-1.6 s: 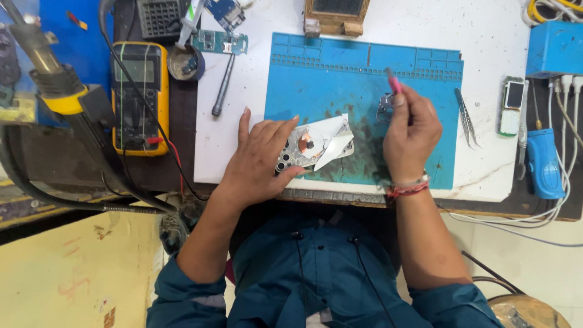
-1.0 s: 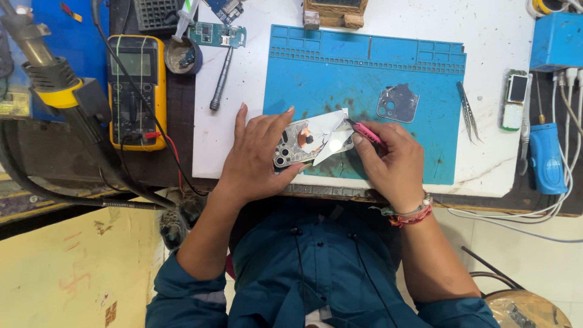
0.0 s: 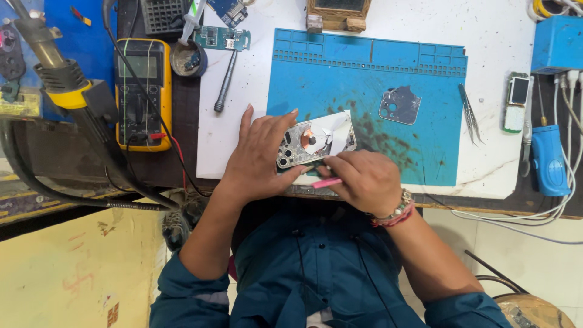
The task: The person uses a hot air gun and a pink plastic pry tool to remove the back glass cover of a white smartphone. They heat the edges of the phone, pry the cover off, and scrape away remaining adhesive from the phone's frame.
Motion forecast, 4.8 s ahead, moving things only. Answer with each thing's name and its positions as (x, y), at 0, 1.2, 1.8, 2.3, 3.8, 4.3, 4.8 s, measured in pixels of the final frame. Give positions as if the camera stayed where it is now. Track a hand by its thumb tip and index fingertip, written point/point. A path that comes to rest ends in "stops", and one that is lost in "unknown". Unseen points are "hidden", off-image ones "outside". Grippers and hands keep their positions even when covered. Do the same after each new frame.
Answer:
pink pry tool: (328, 182) (436, 111) (351, 147) (355, 137) (398, 101) (420, 78) (343, 155)
large back glass shard: (337, 139) (337, 139) (338, 122) (341, 116) (373, 103) (414, 94) (420, 94)
dark glass piece with camera cutout: (400, 106) (400, 106) (400, 106) (400, 106) (392, 104) (409, 108) (423, 111)
left hand: (301, 171)/(293, 111) (302, 170)/(293, 113) (307, 169)/(292, 107) (308, 170)/(295, 111) (305, 169)/(293, 115) (303, 169)/(294, 117) (301, 169)/(296, 122)
right hand: (322, 174)/(330, 158) (414, 102)/(430, 98) (355, 138)/(352, 126) (357, 123)/(362, 118) (378, 108)/(395, 100) (406, 92)/(422, 75) (348, 161)/(349, 151)

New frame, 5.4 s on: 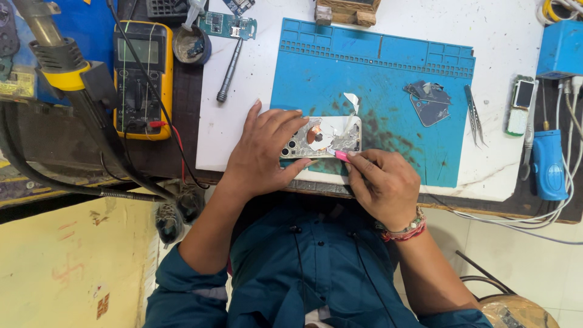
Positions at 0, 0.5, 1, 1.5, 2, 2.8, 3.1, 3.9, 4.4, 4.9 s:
white smartphone: (321, 136) (321, 136) (321, 137) (353, 122) (370, 112) (339, 142) stops
pink pry tool: (347, 159) (345, 153) (371, 148) (410, 151) (429, 153) (366, 162) (363, 160) (370, 143) (406, 122) (418, 137)
right hand: (351, 165)/(350, 155) (350, 160)/(349, 151) (372, 153)/(379, 143) (410, 151)/(420, 142) (433, 157)/(442, 146) (373, 168)/(376, 161) (370, 167)/(371, 160) (375, 152)/(380, 141) (405, 147)/(415, 135) (372, 210)/(373, 207)

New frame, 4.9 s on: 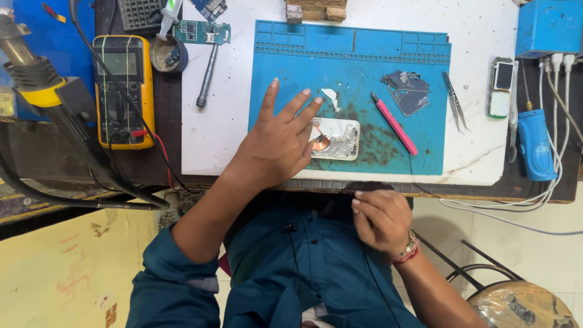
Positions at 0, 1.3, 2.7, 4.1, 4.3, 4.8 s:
white cleaning brush: (513, 116) (513, 116) (376, 186) (364, 153) (359, 159) (417, 110)
white glass shard with dark spot: (313, 132) (299, 77) (288, 77) stops
left hand: (314, 146)/(310, 124) (282, 105)/(293, 67) (347, 212)/(346, 200) (310, 162)/(288, 109) (309, 162)/(288, 109) (300, 163)/(294, 112)
right hand: (357, 203)/(356, 200) (502, 183)/(519, 164) (357, 202)/(353, 184) (369, 169)/(368, 159) (369, 170)/(365, 159) (423, 126)/(428, 116)

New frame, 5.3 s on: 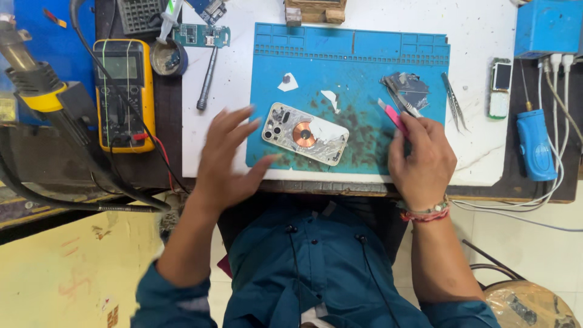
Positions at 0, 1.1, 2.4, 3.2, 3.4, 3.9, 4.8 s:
pink pry tool: (396, 120) (328, 180) (369, 154) (358, 151) (356, 149) (352, 147) (350, 145)
black and yellow hot air gun: (45, 99) (311, 131) (301, 130) (313, 126) (312, 126) (312, 124) (303, 121)
left hand: (274, 158)/(257, 121) (272, 195)/(250, 181) (296, 118)/(284, 123) (308, 96)/(302, 111) (305, 98)/(298, 112) (307, 100)/(299, 112) (292, 96)/(288, 108)
right hand: (400, 133)/(403, 118) (305, 194)/(311, 156) (374, 164)/(378, 153) (360, 158)/(363, 143) (359, 156)/(362, 145) (357, 155)/(359, 143) (354, 155)/(356, 141)

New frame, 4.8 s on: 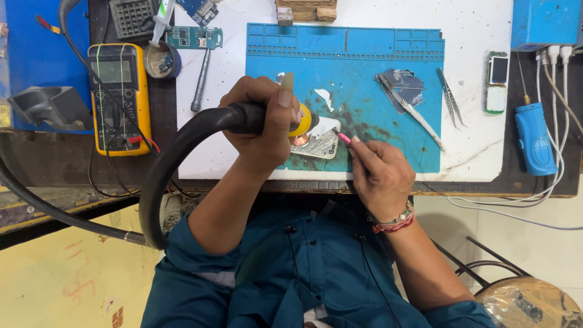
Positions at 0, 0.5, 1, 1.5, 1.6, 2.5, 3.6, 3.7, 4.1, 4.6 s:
pink pry tool: (348, 141) (347, 139) (345, 135) (345, 134) (344, 133) (344, 133) (342, 130) (342, 130) (337, 127) (284, 140)
black and yellow hot air gun: (297, 119) (284, 119) (276, 117) (278, 116) (277, 115) (286, 117) (274, 115) (274, 115) (268, 114) (193, 144)
triangular white glass shard with adhesive: (325, 126) (325, 126) (325, 126) (325, 126) (325, 126) (325, 126) (313, 113) (313, 113) (305, 113) (259, 128)
left hand: (285, 93)/(282, 106) (266, 95)/(262, 105) (256, 93)/(254, 104) (256, 91)/(255, 104) (255, 92)/(252, 105) (266, 97)/(263, 108) (252, 93)/(251, 107) (250, 92)/(249, 106) (243, 94)/(240, 105) (143, 160)/(138, 162)
right hand: (353, 152)/(354, 138) (350, 147)/(353, 135) (349, 143)/(351, 131) (349, 142)/(350, 131) (348, 141)/(349, 131) (346, 141)/(348, 129) (346, 137)/(345, 126) (346, 137)/(345, 126) (341, 136)/(341, 125) (291, 150)/(288, 136)

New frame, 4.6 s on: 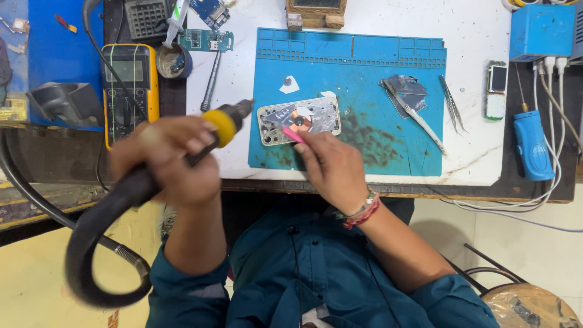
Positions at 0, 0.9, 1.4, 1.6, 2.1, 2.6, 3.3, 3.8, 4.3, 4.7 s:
pink pry tool: (295, 137) (372, 110) (379, 104) (377, 104) (377, 108) (373, 109) (376, 117) (378, 114) (386, 109) (424, 99)
black and yellow hot air gun: (217, 128) (39, 96) (59, 124) (76, 141) (57, 139) (60, 94) stops
triangular white glass shard with adhesive: (281, 116) (350, 89) (366, 82) (365, 83) (361, 89) (354, 92) (369, 93) (349, 87) (353, 82) (343, 49)
left hand: (166, 143)/(159, 146) (31, 162)/(80, 142) (75, 172)/(113, 147) (81, 179)/(111, 155) (63, 182)/(93, 151) (77, 156)/(112, 140) (359, 116)/(356, 90) (339, 71)/(338, 63) (345, 89)/(339, 85) (339, 51)/(340, 43)
right hand: (301, 146)/(298, 133) (378, 126)/(373, 110) (378, 108)/(382, 98) (375, 108)/(379, 99) (375, 110)/(380, 103) (371, 112)/(376, 105) (371, 118)/(375, 108) (374, 116)/(380, 108) (384, 112)/(390, 105) (423, 101)/(429, 88)

